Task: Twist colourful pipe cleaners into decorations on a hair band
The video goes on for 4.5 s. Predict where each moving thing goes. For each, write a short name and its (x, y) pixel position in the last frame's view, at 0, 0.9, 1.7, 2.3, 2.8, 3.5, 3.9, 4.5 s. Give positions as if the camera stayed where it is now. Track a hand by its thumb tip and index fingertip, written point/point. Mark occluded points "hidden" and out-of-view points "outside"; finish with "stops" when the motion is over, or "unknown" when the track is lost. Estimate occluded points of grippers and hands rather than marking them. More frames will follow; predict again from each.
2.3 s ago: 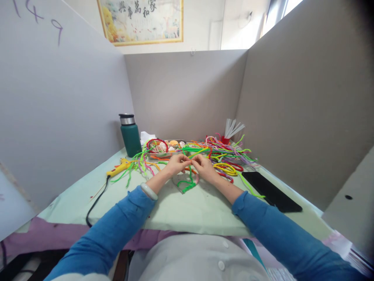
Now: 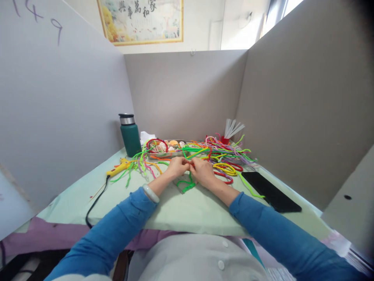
left hand: (188, 166)/(190, 166) (189, 163)/(189, 164) (192, 161)/(190, 161) (193, 163)/(190, 164) (193, 165)/(190, 165) (193, 167)/(189, 165) (194, 165)/(189, 164) (188, 159)/(184, 159)
right hand: (191, 166)/(191, 165) (192, 163)/(191, 164) (192, 162)/(192, 163) (193, 163)/(194, 164) (193, 164)/(193, 166) (193, 165)/(193, 167) (194, 165)/(193, 166) (217, 159)/(218, 160)

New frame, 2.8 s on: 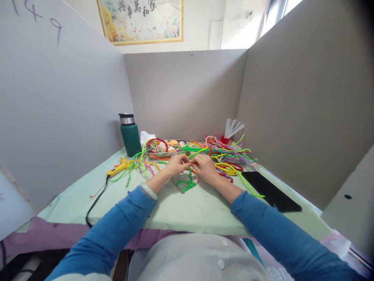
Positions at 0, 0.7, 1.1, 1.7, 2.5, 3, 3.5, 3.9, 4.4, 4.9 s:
small dark cutters: hidden hidden hidden hidden hidden hidden hidden (208, 155) (196, 163) (195, 162)
yellow fuzzy hair band: (226, 168) (226, 168) (226, 168) (226, 168) (226, 168) (223, 168) (219, 169) (216, 170) (207, 178) (210, 177)
lime green pipe cleaner: (247, 185) (247, 185) (247, 185) hidden hidden hidden hidden (230, 182) (263, 199) (263, 197)
left hand: (192, 165)/(189, 165) (193, 167)/(189, 165) (194, 165)/(189, 164) (188, 158)/(184, 159) (189, 162)/(189, 158) (187, 161)/(187, 158) (187, 158)/(184, 156) (185, 157)/(182, 155) (188, 157)/(186, 157) (189, 162)/(188, 162)
right hand: (193, 164)/(193, 166) (193, 164)/(193, 166) (193, 164)/(192, 165) (217, 158)/(217, 160) (231, 165)/(230, 162) unknown

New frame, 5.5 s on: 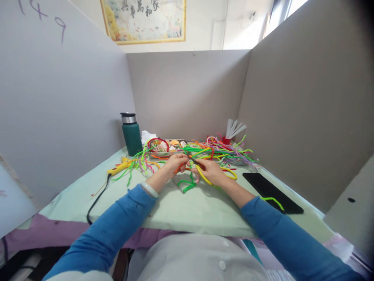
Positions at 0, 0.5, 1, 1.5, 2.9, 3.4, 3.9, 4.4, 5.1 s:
small dark cutters: (197, 162) (196, 163) (196, 162) (196, 161) (213, 163) (213, 162) hidden hidden hidden
yellow fuzzy hair band: (214, 175) (214, 175) (214, 175) (214, 174) (220, 173) (220, 172) (225, 171) stops
left hand: (190, 160)/(188, 161) (190, 161)/(187, 161) (191, 161)/(188, 163) (187, 156)/(186, 154) (190, 188)/(193, 187) (194, 174)/(194, 176) (187, 162)/(189, 161) (181, 158)/(182, 155) (192, 160)/(194, 155)
right hand: (193, 170)/(194, 167) (192, 170)/(194, 166) (193, 168)/(197, 168) (200, 167)/(199, 161) (215, 166)/(216, 165) (214, 161)/(215, 161) (190, 188)/(189, 187) (190, 185)/(188, 185) (196, 160)/(192, 162)

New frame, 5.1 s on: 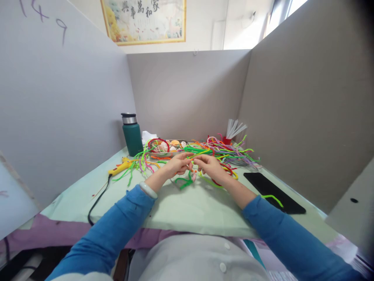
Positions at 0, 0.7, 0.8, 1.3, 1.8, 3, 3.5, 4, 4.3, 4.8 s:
hair band wrapped in green, pink and orange: (185, 176) (185, 176) (185, 176) (185, 176) (185, 176) (184, 176) (183, 176) (185, 179) (186, 178) (192, 180)
orange pipe cleaner: (196, 155) (198, 155) (198, 155) (198, 153) (199, 154) (201, 155) (200, 157) (194, 165) (198, 164) (204, 159)
left hand: (193, 161)/(195, 155) (196, 161)/(193, 166) (195, 160)/(193, 165) (194, 162)/(194, 167) (194, 160)/(192, 167) (191, 164)/(190, 167) (181, 163)/(180, 164) (179, 168)/(178, 168) (180, 163)/(182, 164) (189, 165)/(189, 163)
right hand: (196, 161)/(193, 163) (194, 158)/(197, 161) (195, 156)/(197, 159) (196, 155)/(198, 159) (198, 155)/(201, 158) (198, 154)/(202, 159) (199, 155)/(200, 160) (192, 168)/(192, 173) (196, 166)/(197, 171) (203, 154)/(203, 154)

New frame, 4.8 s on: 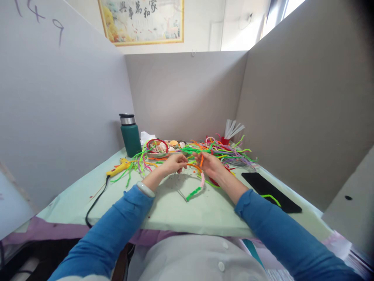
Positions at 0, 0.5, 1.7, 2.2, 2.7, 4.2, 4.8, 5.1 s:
orange pipe cleaner: (202, 159) (225, 152) (194, 165) (194, 165) (194, 166) (195, 166) (192, 172) (194, 172)
left hand: (187, 165)/(188, 163) (191, 167)/(190, 163) (195, 168)/(186, 171) (195, 171)/(189, 172) (194, 171)/(189, 172) (192, 161)/(190, 162) stops
right hand: (202, 154)/(202, 154) (234, 142)/(233, 142) (196, 165)/(192, 167) (195, 165)/(192, 167) (194, 165)/(192, 166) (191, 166)/(191, 169) (193, 162)/(193, 164) (192, 162)/(193, 163)

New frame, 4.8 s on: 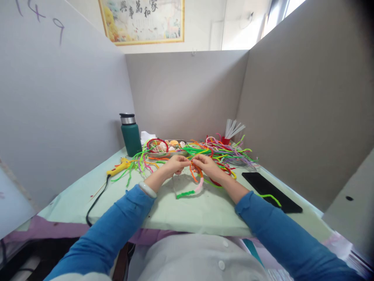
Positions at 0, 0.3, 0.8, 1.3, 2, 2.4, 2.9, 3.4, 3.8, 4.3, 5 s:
orange pipe cleaner: (192, 172) (195, 172) (193, 173) (191, 176) (190, 176) (191, 176) (191, 175) (191, 179) stops
left hand: (193, 162)/(189, 165) (193, 163)/(190, 165) (195, 165)/(191, 167) (194, 166)/(188, 169) (194, 166)/(187, 168) (192, 166)/(187, 167) (193, 166)/(188, 167) (193, 171)/(188, 170) stops
right hand: (193, 161)/(193, 163) (192, 162)/(194, 162) (192, 162)/(192, 164) (191, 164)/(192, 165) (191, 166)/(192, 166) (191, 166)/(190, 165) (191, 165)/(191, 166) (190, 166)/(192, 167) (190, 166)/(192, 169) stops

